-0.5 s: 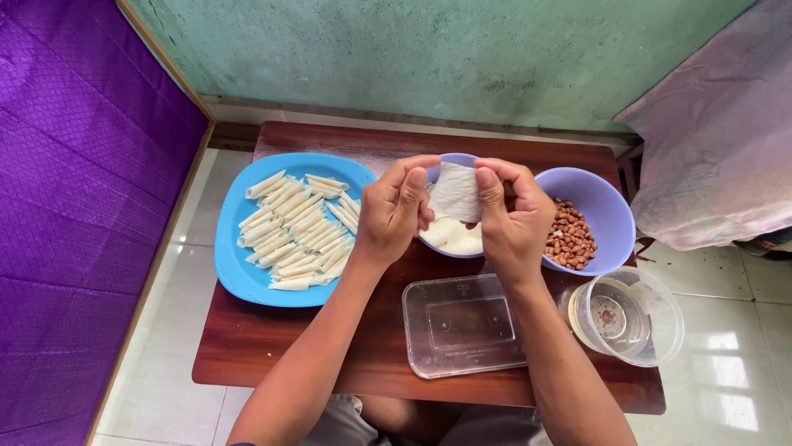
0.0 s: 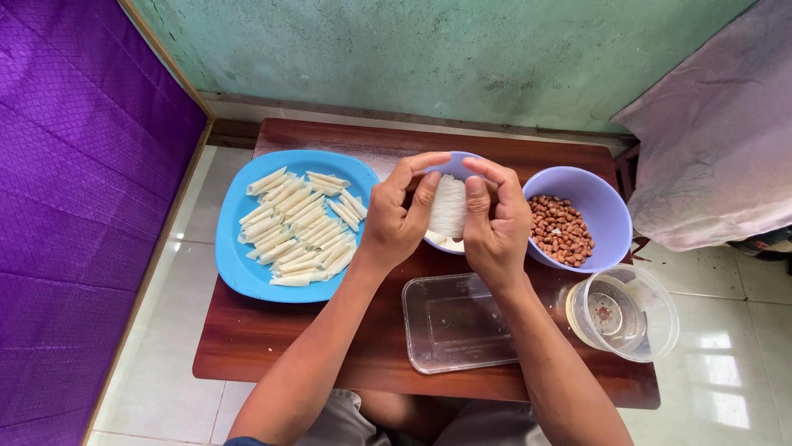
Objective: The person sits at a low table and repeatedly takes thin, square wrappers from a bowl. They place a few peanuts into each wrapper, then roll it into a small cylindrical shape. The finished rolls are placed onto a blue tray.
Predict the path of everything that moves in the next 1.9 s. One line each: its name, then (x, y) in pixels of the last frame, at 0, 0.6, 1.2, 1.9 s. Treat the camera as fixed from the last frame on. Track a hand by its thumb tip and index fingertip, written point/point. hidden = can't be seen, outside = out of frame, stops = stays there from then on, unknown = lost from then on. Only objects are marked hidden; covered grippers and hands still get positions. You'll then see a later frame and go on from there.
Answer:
thin white square wrapper: (449, 206) (471, 294) (483, 314) (466, 306)
left hand: (434, 172)/(452, 151) (475, 274)/(480, 231) (444, 300)/(452, 283) (423, 287)/(437, 276)
right hand: (478, 180)/(469, 159) (494, 277)/(499, 254) (504, 305)/(502, 295) (430, 352)/(449, 289)

